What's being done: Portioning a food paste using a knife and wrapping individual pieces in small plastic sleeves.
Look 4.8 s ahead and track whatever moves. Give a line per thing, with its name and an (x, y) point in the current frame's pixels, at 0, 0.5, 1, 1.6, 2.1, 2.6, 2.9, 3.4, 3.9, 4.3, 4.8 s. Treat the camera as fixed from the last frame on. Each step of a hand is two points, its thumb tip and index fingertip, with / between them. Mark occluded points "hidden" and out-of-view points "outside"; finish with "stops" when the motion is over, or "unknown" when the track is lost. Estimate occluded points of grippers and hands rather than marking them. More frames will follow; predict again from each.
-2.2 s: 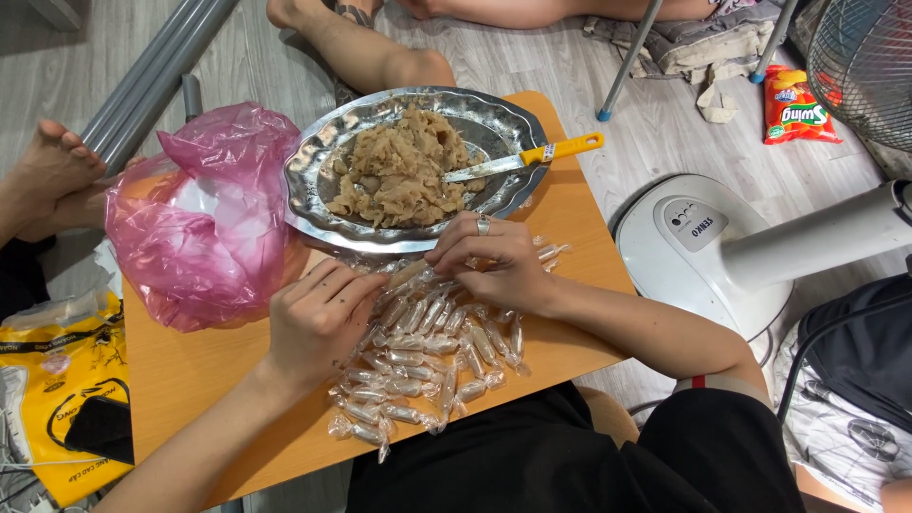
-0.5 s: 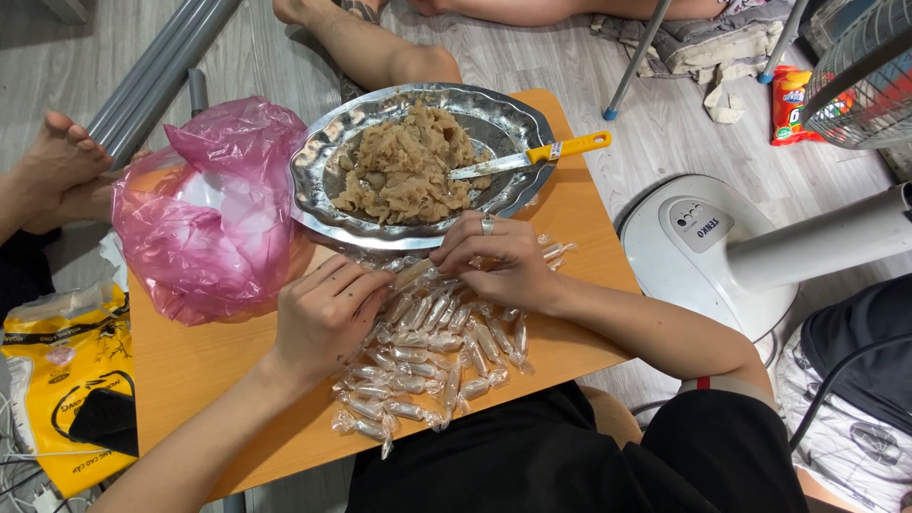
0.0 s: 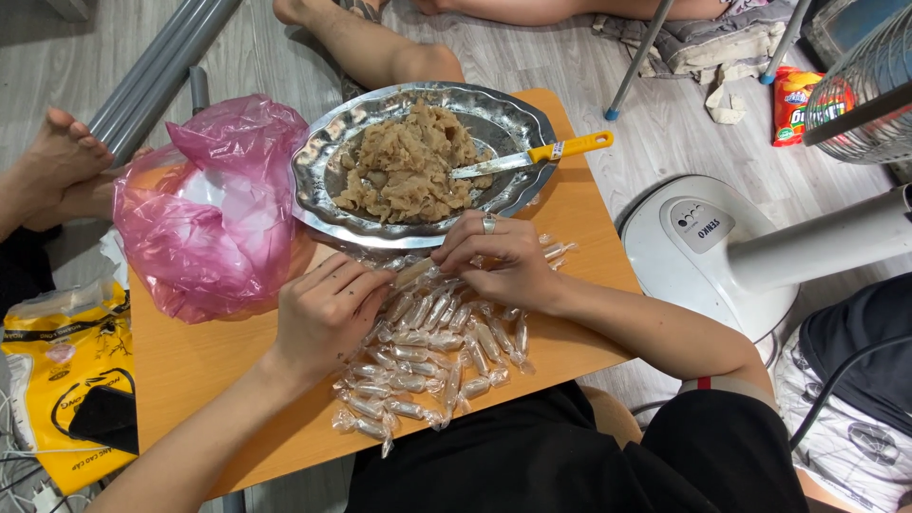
paste piece in clear plastic wrapper: (413, 271) (414, 271) (412, 265) (402, 257) (404, 267) (408, 278) (411, 280) (405, 278) (398, 272) (395, 275) (385, 275)
left hand: (382, 271)/(386, 276) (383, 270)/(387, 275) (378, 269)/(384, 274) (376, 261)/(373, 259) (387, 275)/(388, 261) (403, 292)/(398, 273) (388, 274)/(394, 271) (390, 271)/(378, 236) (401, 281)/(400, 269) stops
right hand: (442, 258)/(445, 275) (442, 257)/(445, 275) (448, 251)/(448, 268) (441, 252)/(439, 243) (417, 280)/(416, 205) (429, 269)/(416, 243) (423, 268)/(412, 234) (429, 272)/(417, 231) (422, 277)/(413, 250) (432, 255)/(432, 224) (427, 263)/(427, 233)

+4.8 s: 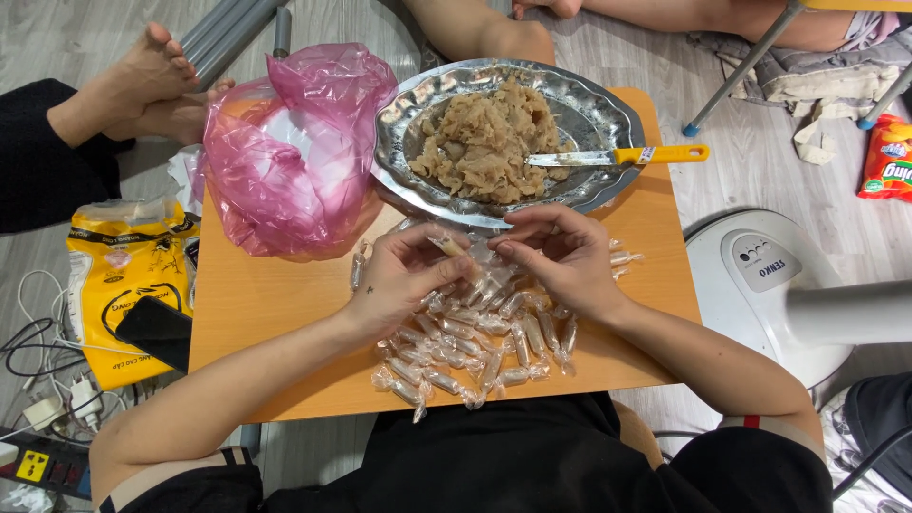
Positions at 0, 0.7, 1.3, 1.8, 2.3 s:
paste piece in clear plastic wrapper: (457, 252) (463, 253) (491, 276) (489, 280) (474, 265)
left hand: (470, 262)/(469, 247) (467, 260)/(462, 232) (487, 298)/(481, 262) (489, 301)/(482, 270) (468, 283)/(467, 248)
right hand: (501, 249)/(507, 218) (509, 240)/(518, 206) (519, 234)/(529, 192) (517, 232)/(524, 191) (531, 220)/(532, 180)

